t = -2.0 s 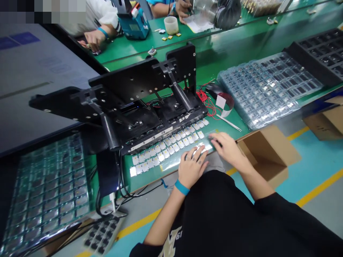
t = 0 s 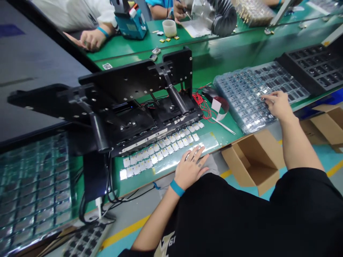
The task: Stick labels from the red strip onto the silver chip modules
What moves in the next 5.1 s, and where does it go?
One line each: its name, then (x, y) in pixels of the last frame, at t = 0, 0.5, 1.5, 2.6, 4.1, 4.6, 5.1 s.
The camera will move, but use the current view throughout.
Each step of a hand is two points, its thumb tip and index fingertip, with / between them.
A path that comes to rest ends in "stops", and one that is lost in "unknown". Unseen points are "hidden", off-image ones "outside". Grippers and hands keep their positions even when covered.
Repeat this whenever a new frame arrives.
silver chip module: (263, 97) (243, 113) (199, 146) stops
silver chip module: hidden hidden hidden (214, 135) (203, 144) stops
left hand: (208, 168)/(208, 155) (209, 167)/(208, 153) (204, 165)/(206, 154) (211, 165)/(211, 152) (210, 167)/(212, 152) (213, 165)/(215, 151) (210, 166)/(211, 151)

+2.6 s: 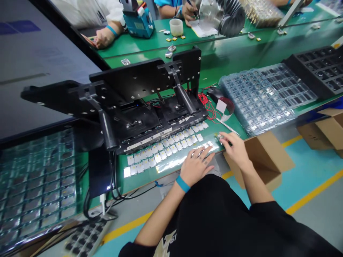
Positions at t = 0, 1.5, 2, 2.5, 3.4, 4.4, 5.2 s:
metal tweezers: (228, 127) (228, 127) (228, 127) (228, 127) (228, 127) (225, 124) (242, 96)
silver chip module: (219, 136) (207, 145) stops
silver chip module: hidden hidden hidden (217, 136) (208, 145) stops
left hand: (214, 167)/(214, 153) (213, 169)/(215, 154) (216, 166)/(219, 153) (214, 167)/(215, 153) (206, 170)/(206, 156) (185, 164)/(187, 158) (185, 166)/(187, 159)

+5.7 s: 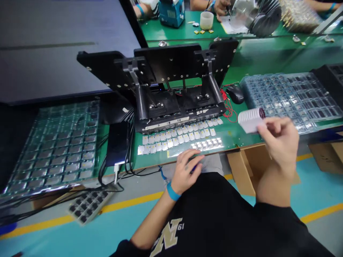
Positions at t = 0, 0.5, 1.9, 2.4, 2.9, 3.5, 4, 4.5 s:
red label strip: (251, 120) (199, 178) (185, 195) (185, 194) (182, 180) stops
metal tweezers: (246, 131) (228, 164) (205, 162) (205, 160) (208, 135) (205, 132) (207, 135) (208, 136)
left hand: (201, 166)/(204, 156) (202, 165)/(202, 160) (189, 169)/(189, 167) (189, 168)/(189, 167) (194, 161)/(194, 158) stops
right hand: (255, 131)/(270, 138) (219, 170)/(225, 170) (197, 165)/(203, 162) (197, 164)/(203, 162) (195, 138)/(205, 134) (193, 139)/(204, 132) (195, 141)/(203, 134) (195, 141)/(204, 136)

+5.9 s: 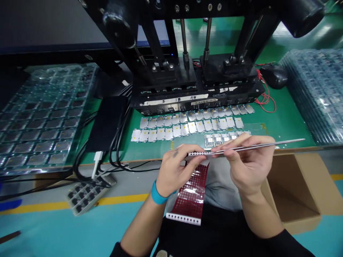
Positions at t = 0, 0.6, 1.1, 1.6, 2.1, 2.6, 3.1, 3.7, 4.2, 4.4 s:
red label strip: (191, 190) (194, 185) (199, 189) (199, 188) (199, 189) (193, 185) (195, 191) (194, 190) (206, 188) (206, 189)
metal tweezers: (257, 146) (273, 127) (248, 115) (247, 115) (249, 120) (284, 148) (270, 149) (267, 149) (260, 117) (258, 116)
left hand: (204, 155)/(203, 153) (211, 163)/(211, 158) (218, 161)/(216, 156) (219, 160)/(216, 156) (218, 161)/(217, 156) (206, 156)/(208, 151) (207, 154)/(207, 151) (206, 154)/(205, 151) (227, 161)/(225, 157) (226, 160)/(224, 156)
right hand: (221, 151)/(245, 147) (237, 128)/(257, 126) (225, 122)/(238, 118) (221, 126)/(237, 119) (222, 131)/(237, 124) (250, 150)/(273, 146) (229, 150)/(254, 148) (231, 150)/(253, 150) (235, 121)/(254, 116) (234, 122)/(252, 118)

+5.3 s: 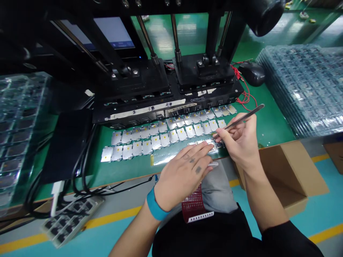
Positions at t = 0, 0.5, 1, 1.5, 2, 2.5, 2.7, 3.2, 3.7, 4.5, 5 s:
red label strip: (194, 202) (194, 202) (184, 201) (183, 207) (182, 207) (194, 200) (202, 197) (204, 198) (204, 198) (206, 192) (195, 198)
metal tweezers: (239, 121) (240, 128) (268, 161) (262, 159) (261, 157) (266, 117) (252, 117) (247, 116) (247, 116) (272, 130) (276, 154)
left hand: (212, 167)/(210, 162) (212, 166)/(211, 161) (201, 163)/(204, 160) (198, 164)/(201, 161) (198, 164)/(200, 161) (215, 166)/(215, 162) (219, 164)/(216, 160) (220, 164)/(216, 160) (220, 164)/(216, 159) (220, 165)/(219, 161) (207, 161)/(211, 157)
right hand: (215, 131)/(232, 124) (214, 138)/(230, 128) (230, 162)/(263, 159) (222, 159)/(254, 159) (222, 159)/(253, 158) (236, 121)/(259, 117) (228, 122)/(247, 116) (224, 123)/(241, 116) (223, 125)/(240, 118) (244, 136)/(268, 133) (241, 154)/(269, 153)

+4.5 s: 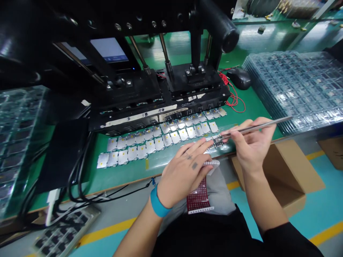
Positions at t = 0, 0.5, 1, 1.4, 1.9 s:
red label strip: (199, 191) (187, 196) (185, 198) (188, 191) (205, 197)
metal tweezers: (255, 128) (256, 149) (255, 149) (260, 140) (242, 114)
left hand: (212, 164)/(212, 161) (199, 161)/(202, 157) (198, 161)/(202, 157) (203, 164)/(205, 160) (220, 163)/(217, 159)
right hand: (230, 135)/(252, 131) (226, 151)/(251, 149) (225, 153)/(250, 150) (234, 138)/(256, 134) (223, 121)/(238, 115)

